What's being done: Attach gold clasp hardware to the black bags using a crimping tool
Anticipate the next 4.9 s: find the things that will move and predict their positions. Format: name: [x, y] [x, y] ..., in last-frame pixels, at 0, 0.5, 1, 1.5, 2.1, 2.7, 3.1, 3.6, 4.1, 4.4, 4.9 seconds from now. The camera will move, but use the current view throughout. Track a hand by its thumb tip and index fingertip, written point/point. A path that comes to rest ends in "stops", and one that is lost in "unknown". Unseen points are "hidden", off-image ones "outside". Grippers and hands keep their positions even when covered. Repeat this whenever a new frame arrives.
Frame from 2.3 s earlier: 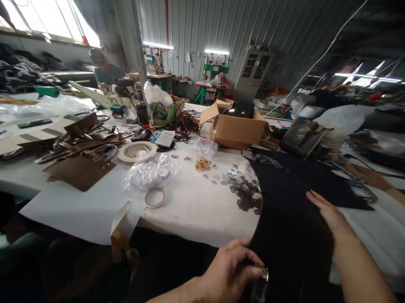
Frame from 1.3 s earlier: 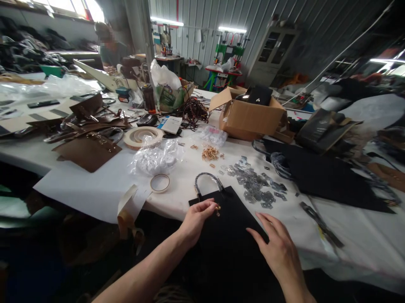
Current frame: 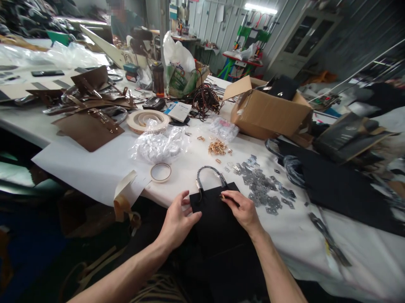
black bag panel with handle: [225, 244] [229, 243] [228, 242] [225, 242] [219, 237] [222, 217] [219, 225] [217, 238] [225, 245] [225, 246] [232, 235]
small gold stud: hidden hidden hidden hidden hidden hidden hidden [224, 176] [205, 198] [204, 197] hidden
left hand: [203, 212]/[190, 191] [212, 206]/[209, 200] [212, 202]/[208, 198] [211, 203]/[207, 197] [210, 203]/[204, 204] [205, 198]/[195, 198] [199, 195]/[197, 195] [199, 191]/[199, 182] [198, 189]/[199, 184] [198, 187]/[199, 184] [199, 187]/[204, 186]
right hand: [226, 198]/[221, 193] [226, 200]/[218, 196] [224, 199]/[213, 197] [220, 198]/[214, 192] [220, 203]/[210, 201] [226, 159]/[223, 158] [218, 160]/[218, 160] [228, 177]/[227, 174] [208, 201]/[208, 199] [203, 200]/[206, 199] [201, 200]/[200, 197]

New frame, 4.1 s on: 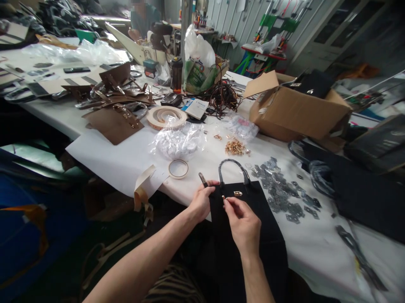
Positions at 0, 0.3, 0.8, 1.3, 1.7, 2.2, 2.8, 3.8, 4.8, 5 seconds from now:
black bag panel with handle: [247, 248] [246, 250] [254, 239] [243, 212] [238, 200] [235, 210] [241, 239] [243, 244] [241, 241] [243, 243]
small gold stud: hidden hidden hidden hidden hidden [229, 143] [262, 193] [257, 196] hidden hidden
left hand: [217, 189]/[218, 183] [217, 186]/[218, 184] [218, 187]/[222, 186] [211, 186]/[215, 177] [209, 189]/[218, 185] [209, 187]/[217, 182] [218, 183]/[227, 170] [270, 190]/[268, 187] [249, 184]/[240, 184] [248, 184]/[242, 185]
right hand: [227, 202]/[226, 199] [222, 200]/[224, 199] [220, 200]/[218, 197] [268, 150]/[264, 150] [232, 146]/[230, 146] [227, 147]/[226, 143] [265, 192]/[265, 197] [260, 198]/[257, 194] [256, 193]/[251, 193] [255, 193]/[248, 190]

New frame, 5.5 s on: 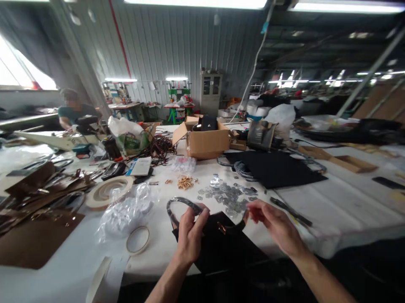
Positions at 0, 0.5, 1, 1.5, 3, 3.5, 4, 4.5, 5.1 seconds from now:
black bag panel with handle: [231, 251] [235, 297] [219, 273] [218, 272] [217, 262] [218, 270] stops
square metal backing plate: hidden hidden hidden hidden [216, 198] [202, 219] [198, 222] stops
left hand: [205, 210]/[208, 215] [198, 236]/[202, 245] [177, 217]/[177, 213] [205, 235]/[199, 221] stops
right hand: [259, 208]/[244, 206] [219, 233]/[207, 231] [220, 220]/[213, 206] [216, 213]/[215, 215] [216, 198]/[216, 198] [203, 219]/[205, 220] [197, 221]/[199, 224] stops

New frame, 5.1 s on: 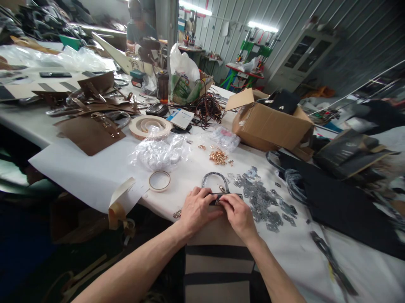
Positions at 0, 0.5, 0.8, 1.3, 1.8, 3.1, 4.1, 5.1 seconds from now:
black bag panel with handle: [219, 251] [220, 251] [219, 250] [225, 246] [226, 241] [220, 258] [220, 258] [222, 238]
small metal washer: hidden hidden hidden hidden hidden [290, 208] [237, 206] [236, 204]
left hand: [222, 213]/[218, 199] [222, 214]/[217, 199] [222, 213]/[217, 201] [221, 210]/[218, 197] [221, 208]/[219, 194] [239, 213]/[236, 205] [241, 215]/[236, 202] [239, 211]/[239, 200]
right hand: [223, 200]/[219, 201] [220, 198]/[219, 201] [223, 201]/[217, 200] [293, 204]/[293, 193] [283, 199]/[283, 202] [293, 208]/[291, 206] [238, 206]/[236, 206] [285, 184]/[283, 183]

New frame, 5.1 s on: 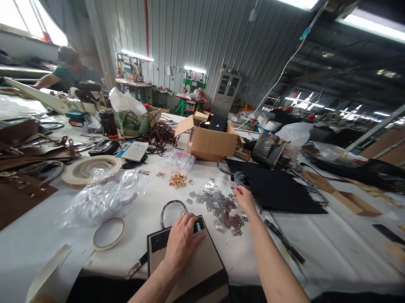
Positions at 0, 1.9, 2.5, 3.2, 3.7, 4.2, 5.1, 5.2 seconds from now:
black bag panel with handle: [190, 274] [187, 298] [184, 302] [186, 300] [187, 302] [193, 296] [191, 295] [191, 294]
small metal washer: [233, 189] [208, 211] [159, 245] stops
long metal crimping tool: [285, 242] [285, 242] [285, 242] [285, 242] [285, 242] [278, 228] [214, 229] [205, 221]
left hand: [202, 233]/[200, 221] [160, 250]/[159, 247] [162, 259]/[158, 240] [162, 258]/[158, 240] [192, 260]/[194, 238] [203, 253]/[202, 233] stops
right hand: [234, 189]/[233, 189] [207, 212]/[210, 209] [158, 246]/[159, 245] [158, 244]/[162, 242] [277, 225]/[282, 227] [275, 230]/[276, 229] [209, 214]/[208, 230] [199, 210]/[198, 223]

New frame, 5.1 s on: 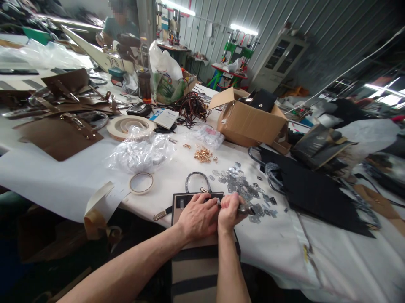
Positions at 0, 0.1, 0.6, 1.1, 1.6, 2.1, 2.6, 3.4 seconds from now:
long metal crimping tool: [239, 207] [230, 197] [240, 185] [239, 192] [237, 200] [239, 202] [255, 203] [224, 207]
left hand: [219, 223]/[221, 210] [219, 224]/[222, 209] [222, 225]/[218, 198] [222, 225]/[219, 198] [221, 226]/[217, 197] [220, 225]/[217, 196] [204, 212]/[205, 200] [202, 204]/[203, 198]
right hand: [236, 192]/[231, 206] [226, 186]/[221, 198] [238, 170]/[239, 187] unknown

